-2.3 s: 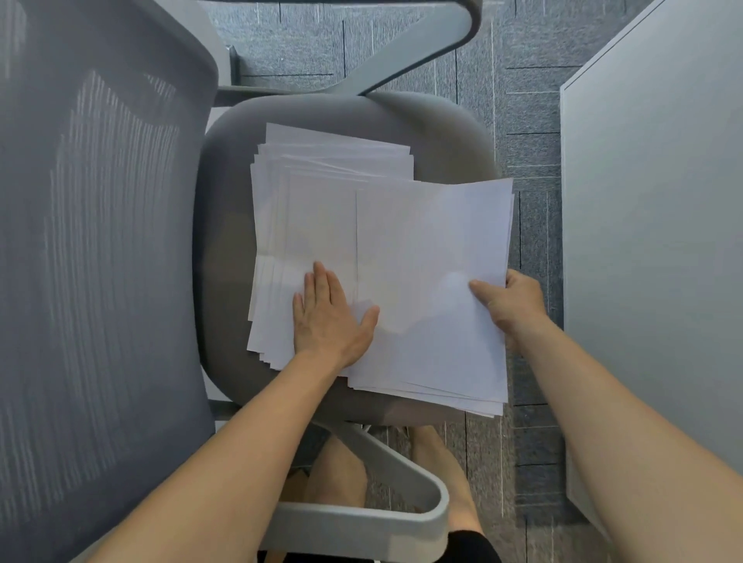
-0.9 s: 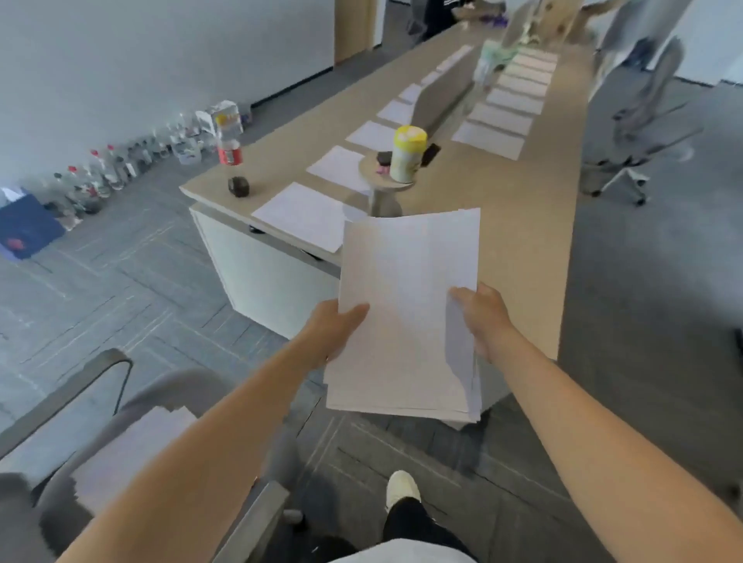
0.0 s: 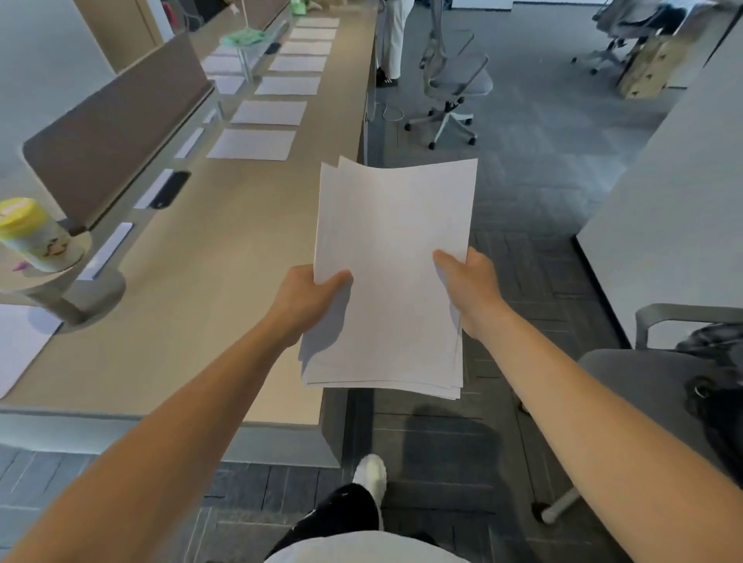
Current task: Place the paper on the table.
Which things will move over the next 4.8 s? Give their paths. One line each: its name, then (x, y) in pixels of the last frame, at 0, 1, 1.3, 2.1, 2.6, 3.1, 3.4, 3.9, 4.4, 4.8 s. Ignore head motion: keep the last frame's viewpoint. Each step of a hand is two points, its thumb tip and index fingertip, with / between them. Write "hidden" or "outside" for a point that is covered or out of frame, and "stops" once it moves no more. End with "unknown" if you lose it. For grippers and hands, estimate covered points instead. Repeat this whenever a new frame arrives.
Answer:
stack of white paper: (390, 279) (388, 110) (321, 102) (223, 123) (224, 123) (227, 125) (228, 131) (222, 125) (235, 169) (232, 187)
left hand: (348, 274)/(347, 287) (366, 112)/(365, 119) (306, 117)/(307, 121) (218, 129)/(209, 132) (220, 122)/(212, 130) (223, 123)/(215, 129) (229, 135)/(213, 138) (205, 127)/(195, 128) (215, 171)/(217, 177) (222, 198)/(223, 201)
right hand: (437, 258)/(428, 262) (408, 97)/(423, 94) (332, 82)/(330, 80) (221, 112)/(216, 105) (225, 119)/(218, 108) (229, 113)/(217, 125) (231, 125)/(221, 118) (219, 111)/(214, 108) (222, 150)/(218, 157) (225, 169)/(231, 170)

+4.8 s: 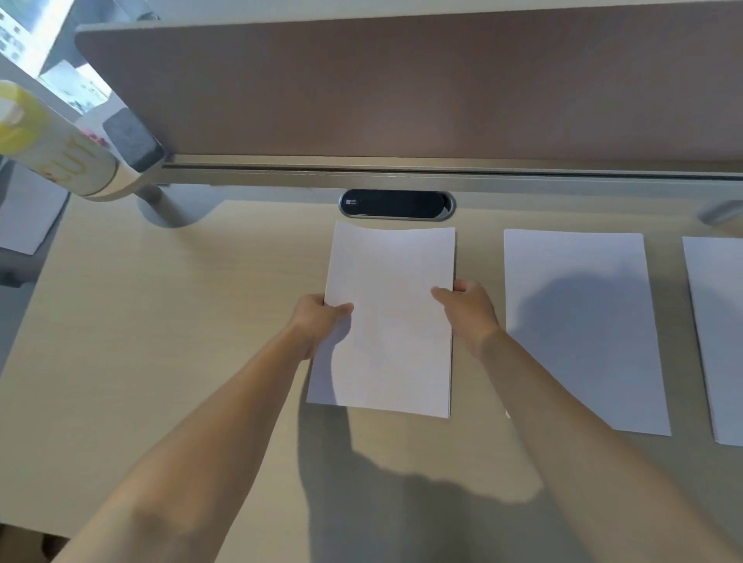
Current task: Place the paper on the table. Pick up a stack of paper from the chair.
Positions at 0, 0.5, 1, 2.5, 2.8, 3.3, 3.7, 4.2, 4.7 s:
stack of white paper: (385, 317) (386, 315) (387, 314) (376, 303) stops
left hand: (351, 305)/(346, 308) (328, 313)/(332, 307) (333, 313)/(327, 307) (39, 515)/(58, 492) outside outside outside outside outside
right hand: (435, 291)/(440, 302) (435, 309)/(450, 304) (438, 305)/(450, 295) (127, 460)/(153, 414) outside outside outside outside outside

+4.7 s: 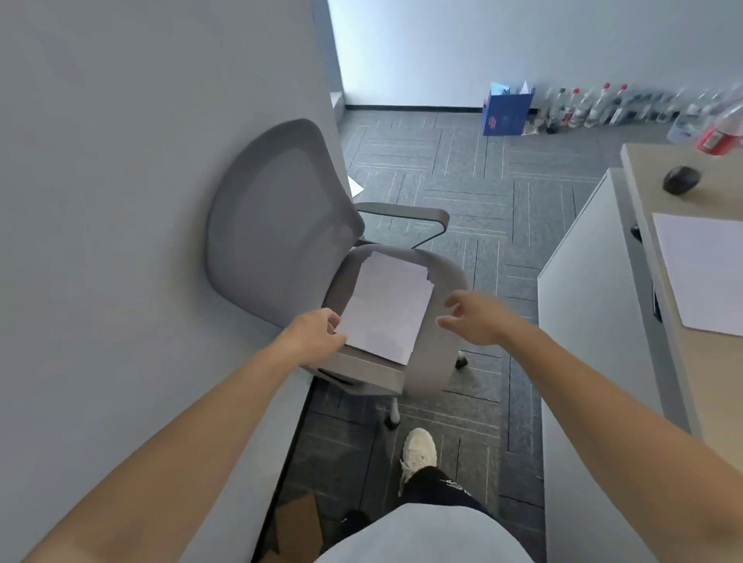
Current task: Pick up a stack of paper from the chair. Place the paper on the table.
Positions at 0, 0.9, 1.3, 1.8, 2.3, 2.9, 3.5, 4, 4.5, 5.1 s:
stack of white paper: (385, 308) (385, 308) (410, 330) (426, 313) (466, 230) (738, 533) hidden hidden outside outside
left hand: (345, 331)/(339, 318) (394, 311)/(378, 294) (395, 312)/(380, 295) (398, 310)/(381, 298) (444, 206)/(452, 228) outside unknown
right hand: (436, 317)/(445, 304) (422, 318)/(433, 323) (439, 330)/(439, 338) (447, 313)/(450, 312) (521, 227)/(523, 222) outside unknown

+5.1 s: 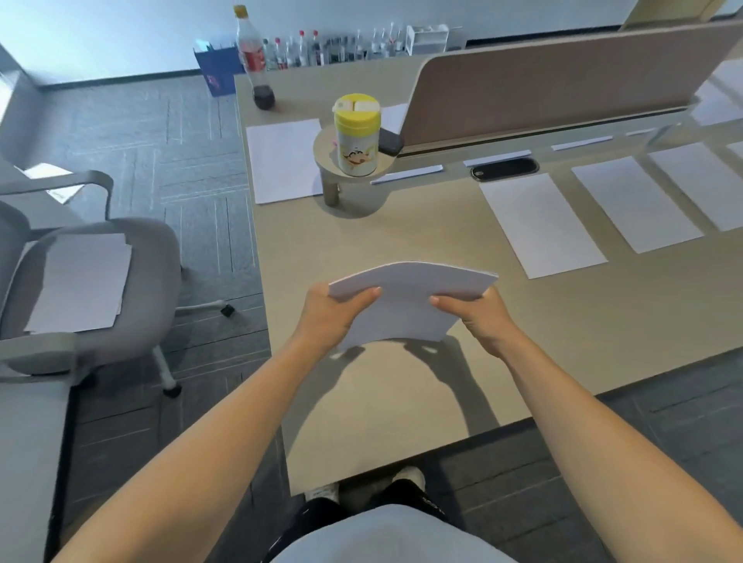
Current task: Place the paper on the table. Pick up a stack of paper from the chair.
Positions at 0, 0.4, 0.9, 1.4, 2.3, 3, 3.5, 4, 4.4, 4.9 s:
stack of white paper: (404, 302) (408, 303) (445, 258) (452, 246) (442, 244) stops
left hand: (378, 291)/(375, 287) (379, 290)/(375, 289) (420, 202)/(406, 212) (407, 242)/(412, 244) (406, 242)/(407, 238) (411, 240)/(411, 239) (415, 237)/(414, 237) (404, 241)/(406, 240) (317, 288)/(322, 292) (4, 453)/(25, 444)
right hand: (431, 302)/(435, 284) (434, 303)/(440, 283) (483, 228)/(473, 230) (474, 216)/(484, 224) (468, 224)/(476, 225) (468, 226)/(478, 227) (468, 228)/(480, 231) (464, 224)/(471, 223) (391, 252)/(389, 245) (132, 355)/(145, 334)

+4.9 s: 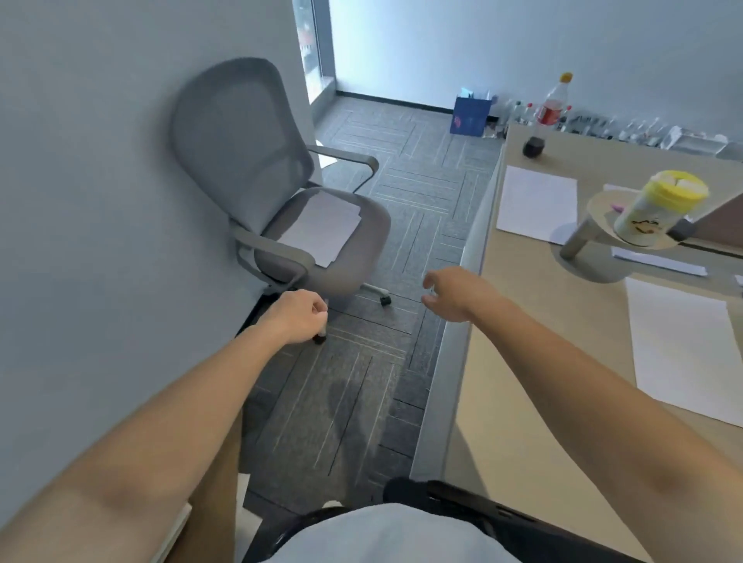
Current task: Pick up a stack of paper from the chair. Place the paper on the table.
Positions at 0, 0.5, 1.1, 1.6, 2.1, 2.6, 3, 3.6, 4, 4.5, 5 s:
stack of white paper: (322, 229) (322, 229) (322, 229) (322, 229) (337, 232) (348, 212) (370, 146) (411, 148) (481, 210) (560, 296) (569, 309)
left hand: (322, 311)/(327, 313) (263, 247)/(266, 249) (294, 195)/(291, 192) (316, 236)/(312, 223) (321, 239)/(316, 226) (328, 217)/(322, 217) (357, 144)/(362, 152) (407, 153)/(417, 168) (473, 215)/(477, 222) (537, 284)/(539, 269) (542, 298)/(545, 283)
right hand: (421, 293)/(425, 283) (352, 237)/(359, 234) (356, 198)/(366, 197) (340, 238)/(349, 244) (354, 240)/(354, 240) (364, 221)/(366, 218) (387, 146)/(390, 144) (449, 169)/(451, 170) (515, 243)/(528, 249) (581, 315)/(597, 306) (591, 326)/(607, 314)

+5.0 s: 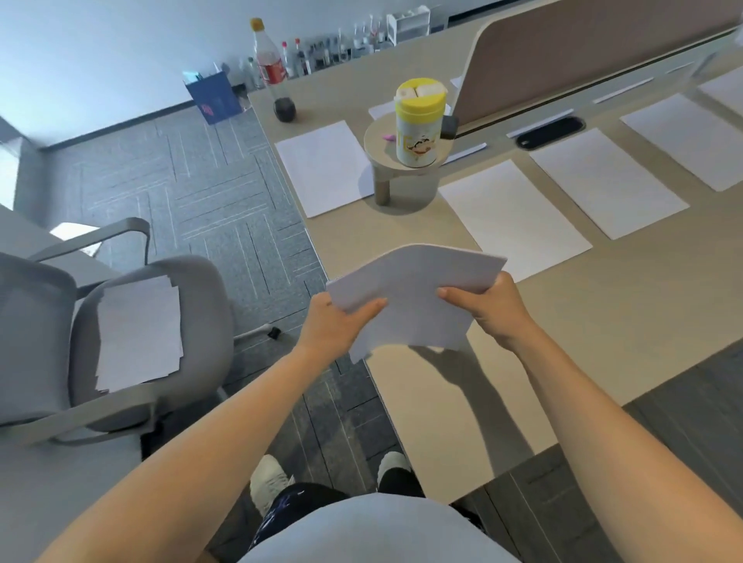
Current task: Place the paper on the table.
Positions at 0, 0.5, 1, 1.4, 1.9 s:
stack of white paper: (412, 296) (400, 283) (387, 276) stops
left hand: (383, 299)/(374, 286) (368, 267)/(358, 266) (347, 252)/(350, 258) (333, 260)/(340, 260) (330, 264)/(341, 266)
right hand: (440, 292)/(444, 272) (451, 247)/(460, 266) (413, 241)/(424, 243) (416, 235)/(428, 237) (409, 240)/(421, 242)

